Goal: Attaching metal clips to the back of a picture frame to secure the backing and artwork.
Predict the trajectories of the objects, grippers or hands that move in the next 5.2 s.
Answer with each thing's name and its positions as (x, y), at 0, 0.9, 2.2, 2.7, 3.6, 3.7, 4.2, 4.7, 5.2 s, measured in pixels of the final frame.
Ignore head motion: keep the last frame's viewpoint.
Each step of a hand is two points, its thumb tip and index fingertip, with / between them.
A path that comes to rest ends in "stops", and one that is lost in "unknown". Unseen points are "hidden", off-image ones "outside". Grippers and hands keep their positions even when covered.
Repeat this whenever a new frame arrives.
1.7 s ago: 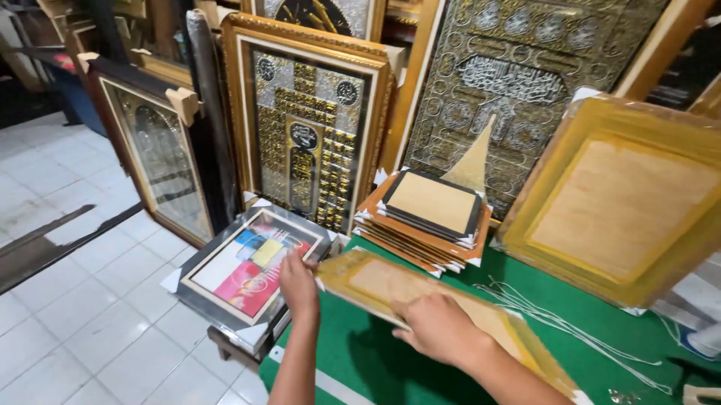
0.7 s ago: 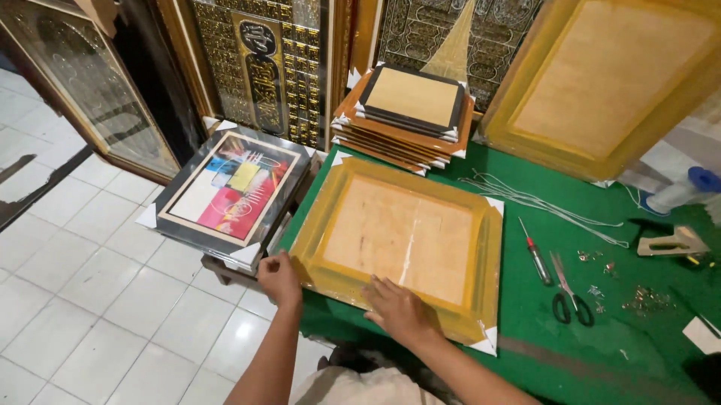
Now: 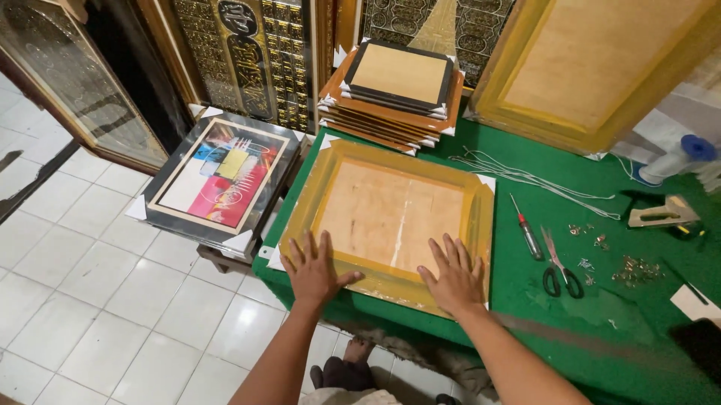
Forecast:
red-handled screwdriver: (526, 228) (553, 248) (471, 241) (439, 224) (401, 281) (396, 280) (395, 293) (381, 304) (380, 302)
left hand: (361, 276)/(325, 232) (380, 282)/(359, 248) (398, 276)/(398, 292) (398, 265)/(410, 262) (391, 302)/(398, 305) (384, 298)/(395, 294) (332, 298)/(328, 266) (315, 316)/(313, 272) (316, 316)/(314, 272)
right hand: (420, 267)/(430, 242) (512, 252)/(520, 254) (488, 233)/(474, 232) (433, 241)/(426, 227) (393, 281)/(372, 256) (385, 274)/(364, 260) (393, 302)/(396, 288) (390, 311)/(386, 299) (390, 307)/(385, 299)

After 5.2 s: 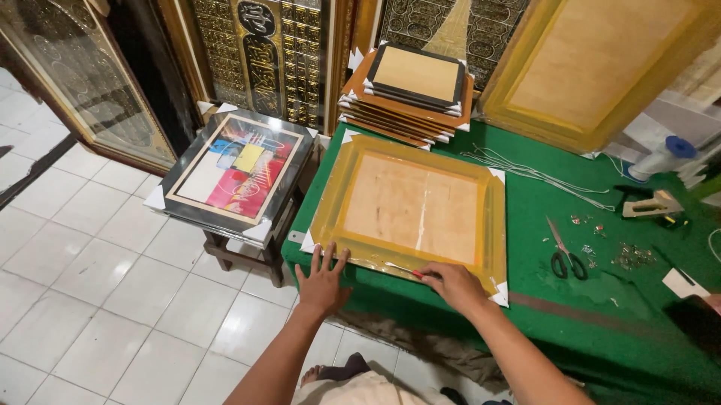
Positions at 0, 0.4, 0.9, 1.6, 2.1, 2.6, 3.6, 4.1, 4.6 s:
red-handled screwdriver: (416, 273) (413, 271) (413, 274) (398, 267) (405, 268) (405, 267) (406, 247) (416, 241) (501, 259)
left hand: (351, 290)/(347, 250) (351, 290)/(346, 250) (350, 289)/(347, 251) (351, 288)/(347, 251) (349, 287)/(347, 252) (350, 286)/(347, 251) (373, 296)/(370, 255) (364, 289)/(370, 249) (440, 238)/(428, 254)
right hand: (423, 278)/(417, 272) (419, 275)/(415, 272) (419, 278)/(415, 275) (405, 272)/(401, 268) (410, 273)/(406, 270) (411, 272)/(406, 270) (406, 255)/(406, 246) (417, 250)/(416, 244) (501, 267)/(513, 261)

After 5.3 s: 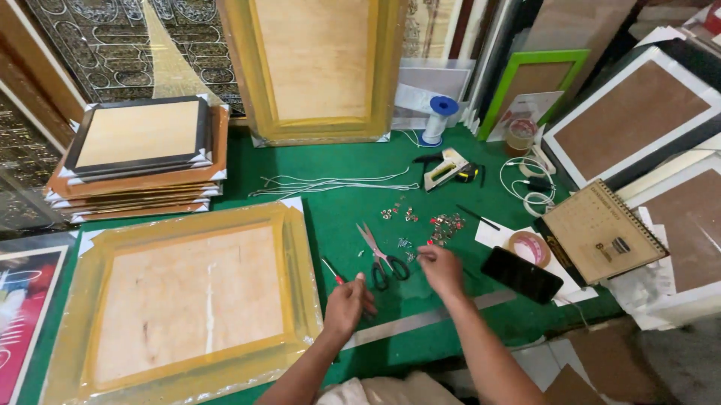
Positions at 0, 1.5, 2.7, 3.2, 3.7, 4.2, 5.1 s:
handful of small metal clips: hidden (378, 236) (372, 237) (368, 242) (363, 235) (362, 242) (346, 232)
left hand: (361, 273)/(373, 303) (385, 230)/(391, 231) (360, 218)/(383, 218) (352, 222)/(378, 221) (340, 218)/(372, 212) (339, 225)/(372, 219) (317, 215)/(355, 208)
right hand: (420, 258)/(417, 251) (414, 202)/(414, 203) (405, 197)/(397, 192) (401, 203)/(398, 203) (374, 205)/(367, 206) (393, 210)/(394, 208) (365, 211)/(358, 208)

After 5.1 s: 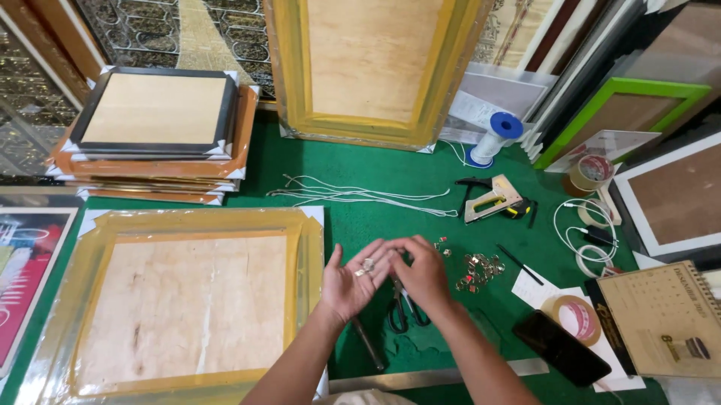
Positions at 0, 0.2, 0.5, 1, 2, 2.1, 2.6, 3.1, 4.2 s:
handful of small metal clips: (366, 266) (304, 293) (213, 342) outside outside stops
small metal hanger clip: hidden hidden hidden hidden hidden hidden (223, 317) (203, 318) (179, 324)
left hand: (338, 241)/(381, 240) (325, 268)/(331, 281) (265, 294)/(258, 298) (187, 329)/(199, 303) (193, 332)/(198, 311) (190, 333)/(195, 311) (174, 332)/(176, 306) (192, 326)/(191, 313) (172, 335)/(175, 324)
right hand: (394, 254)/(386, 248) (375, 278)/(369, 270) (293, 315)/(288, 309) (221, 329)/(220, 312) (217, 331)/(212, 325) (215, 327)/(212, 319) (229, 315)/(223, 303) (214, 319)/(220, 312) (187, 325)/(196, 306)

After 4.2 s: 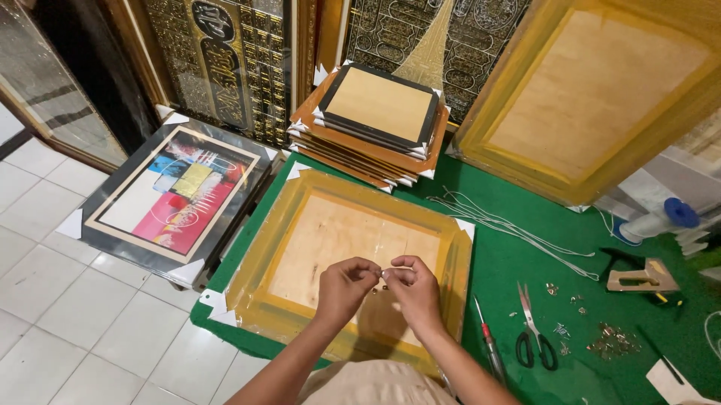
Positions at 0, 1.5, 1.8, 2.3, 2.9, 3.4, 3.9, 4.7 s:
small metal hanger clip: (382, 272) (382, 277) (383, 275) (386, 272) (385, 257) (385, 256) (382, 263) (381, 268)
left hand: (379, 278)/(382, 271) (346, 279)/(349, 270) (340, 275)/(344, 267) (366, 267)/(371, 260) (380, 260)/(386, 252) (381, 262)/(386, 255) (375, 264)/(373, 273) (378, 271)/(382, 264)
right hand: (386, 275)/(392, 263) (383, 281)/(386, 273) (376, 297)/(374, 292) (389, 264)/(386, 263) (391, 260)/(387, 252) (387, 258)/(387, 250) (383, 267)/(384, 256) (383, 268)/(380, 258)

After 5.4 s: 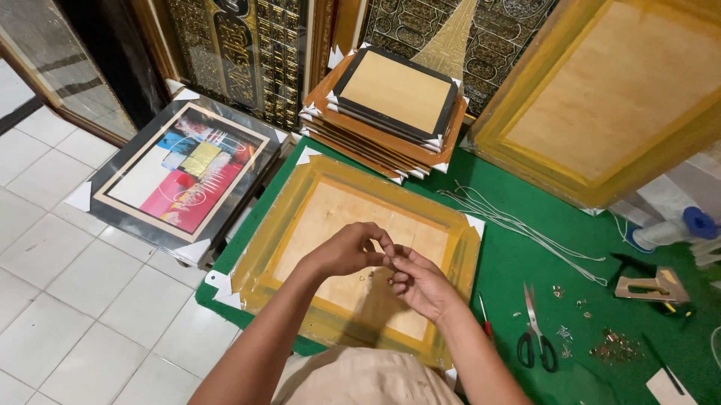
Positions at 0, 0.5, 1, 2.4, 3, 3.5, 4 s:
small metal hanger clip: (392, 259) (398, 249) (401, 248) (375, 267) (381, 258) (385, 246) (383, 244)
left hand: (390, 261)/(392, 255) (398, 259)/(403, 246) (396, 257)/(407, 243) (339, 262)/(344, 248) (375, 265)/(379, 251) (380, 255)/(383, 239) (386, 252)/(378, 238)
right hand: (392, 261)/(390, 247) (397, 254)/(403, 240) (396, 253)/(404, 240) (380, 268)/(377, 260) (383, 260)/(384, 259) (386, 251)/(387, 246) (390, 252)/(387, 247)

